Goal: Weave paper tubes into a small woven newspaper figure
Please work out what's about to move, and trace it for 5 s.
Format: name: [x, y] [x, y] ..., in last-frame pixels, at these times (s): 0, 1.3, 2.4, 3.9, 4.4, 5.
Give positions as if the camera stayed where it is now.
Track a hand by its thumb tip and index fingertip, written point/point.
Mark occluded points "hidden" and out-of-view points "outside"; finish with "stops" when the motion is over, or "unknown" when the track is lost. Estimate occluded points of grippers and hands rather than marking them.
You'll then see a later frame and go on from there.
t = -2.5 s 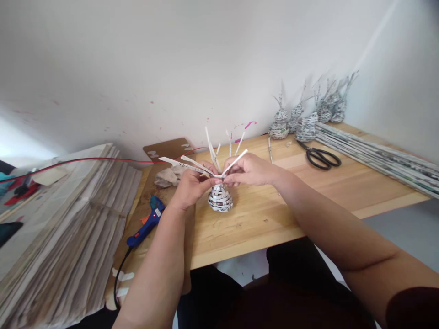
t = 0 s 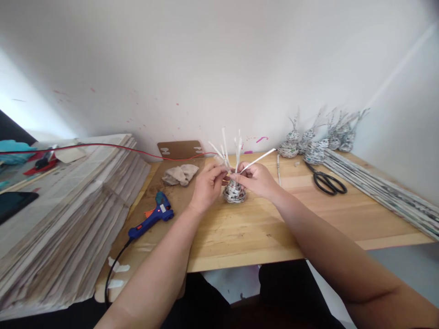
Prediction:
left hand: [227, 173]/[234, 173] [226, 171]/[228, 171] [229, 174]/[232, 171] [238, 180]/[236, 172] [236, 181]/[238, 173] [236, 183]/[235, 177]
right hand: [229, 178]/[238, 178] [247, 158]/[261, 152] [239, 166]/[243, 170] [238, 172]/[235, 171] [247, 157]/[250, 158] [268, 139]/[258, 147]

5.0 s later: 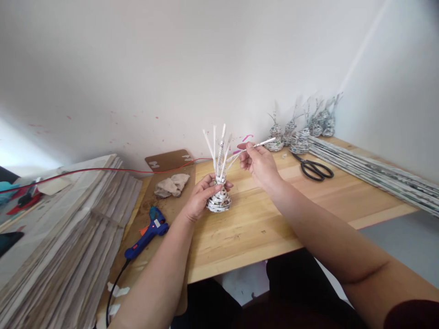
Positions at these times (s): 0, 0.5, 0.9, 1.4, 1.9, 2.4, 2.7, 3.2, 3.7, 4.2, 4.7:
left hand: [223, 186]/[223, 180] [222, 187]/[223, 176] [218, 183]/[219, 172] [218, 181]/[218, 169] [224, 183]/[220, 169] [226, 183]/[227, 177] [224, 181]/[226, 175] [226, 186]/[223, 173] [227, 186]/[225, 184] [226, 189]/[222, 177] [220, 184]/[210, 171]
right hand: [247, 138]/[240, 147] [250, 138]/[250, 148] [239, 142]/[238, 161] [222, 178]/[221, 178] [226, 174]/[223, 174] [219, 177]/[221, 179] [222, 175]/[220, 174] [223, 181]/[219, 183] [223, 177]/[220, 179] [220, 183]/[216, 181] [221, 182]/[215, 185]

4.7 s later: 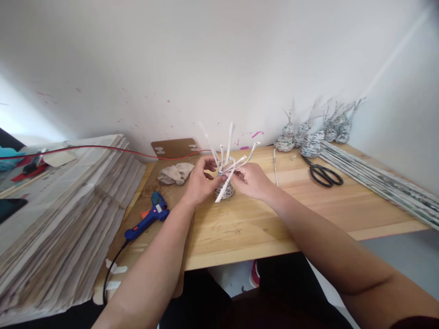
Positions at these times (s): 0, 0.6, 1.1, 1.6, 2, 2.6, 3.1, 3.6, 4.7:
left hand: [226, 178]/[217, 163] [228, 177]/[219, 165] [229, 180]/[219, 164] [230, 177]/[218, 160] [231, 178]/[218, 168] [220, 174]/[218, 168] [220, 169]/[220, 165] [220, 171]/[221, 173] [221, 172]/[221, 174]
right hand: [228, 175]/[221, 178] [231, 166]/[229, 164] [249, 147]/[244, 149] [228, 175]/[224, 173] [226, 174]/[227, 177] [226, 175]/[227, 178] [225, 177]/[225, 178] [226, 178]/[228, 178] [226, 179]/[229, 179]

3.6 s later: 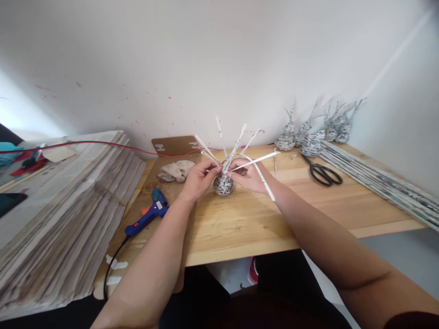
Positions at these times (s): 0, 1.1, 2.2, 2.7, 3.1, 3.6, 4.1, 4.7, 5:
woven newspaper figure with protruding paper tubes: [224, 184] [228, 184] [229, 186] [237, 187] [236, 188] [236, 190] [236, 188] [229, 183] [231, 184]
left hand: [221, 169]/[222, 170] [222, 170]/[222, 172] [224, 172]/[225, 174] [226, 176]/[228, 177] [224, 175]/[227, 177] [226, 173]/[227, 175] [226, 176]/[227, 173] [221, 172]/[221, 171] [221, 175]/[228, 171]
right hand: [227, 175]/[229, 176] [227, 177]/[230, 177] [226, 172]/[230, 172] [226, 170]/[228, 170] [227, 175]/[227, 175] [227, 170]/[231, 169] [228, 167]/[231, 165] [229, 173]/[227, 163] [227, 177]/[223, 168]

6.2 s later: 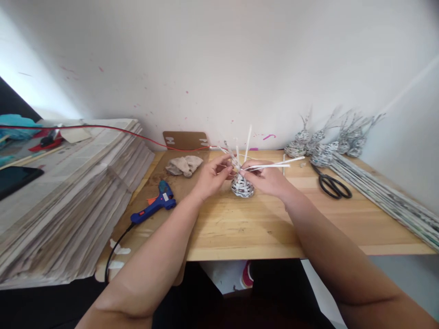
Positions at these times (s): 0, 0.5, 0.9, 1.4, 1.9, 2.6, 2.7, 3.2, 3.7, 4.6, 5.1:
left hand: [236, 169]/[234, 156] [235, 172]/[234, 174] [238, 175]/[238, 175] [236, 175]/[236, 175] [236, 175]/[238, 177] [233, 170]/[231, 170] [234, 171]/[232, 170] [235, 171]/[236, 171] [230, 169]/[229, 171] [226, 162]/[225, 160] [220, 164]/[223, 164]
right hand: [241, 172]/[241, 176] [241, 176]/[241, 179] [244, 178]/[241, 179] [242, 180]/[240, 179] [243, 180]/[241, 181] [238, 175]/[237, 166] [237, 177]/[235, 170] [241, 173]/[238, 176] [246, 161]/[253, 163] [236, 172]/[237, 174] [237, 170]/[239, 173]

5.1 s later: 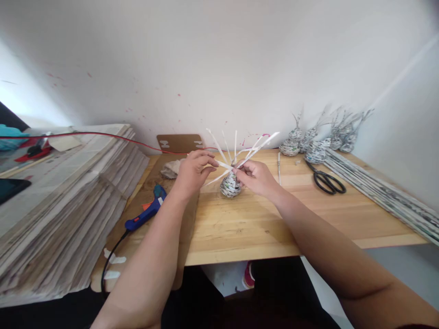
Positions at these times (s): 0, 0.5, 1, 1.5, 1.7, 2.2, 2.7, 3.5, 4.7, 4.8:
left hand: [215, 166]/[218, 165] [227, 172]/[230, 169] [229, 171]/[230, 170] [225, 170]/[231, 169] [226, 172]/[231, 171] [225, 169]/[226, 172] [228, 168]/[230, 169] [225, 168]/[229, 168] [228, 176]/[228, 165] [228, 174]/[229, 163]

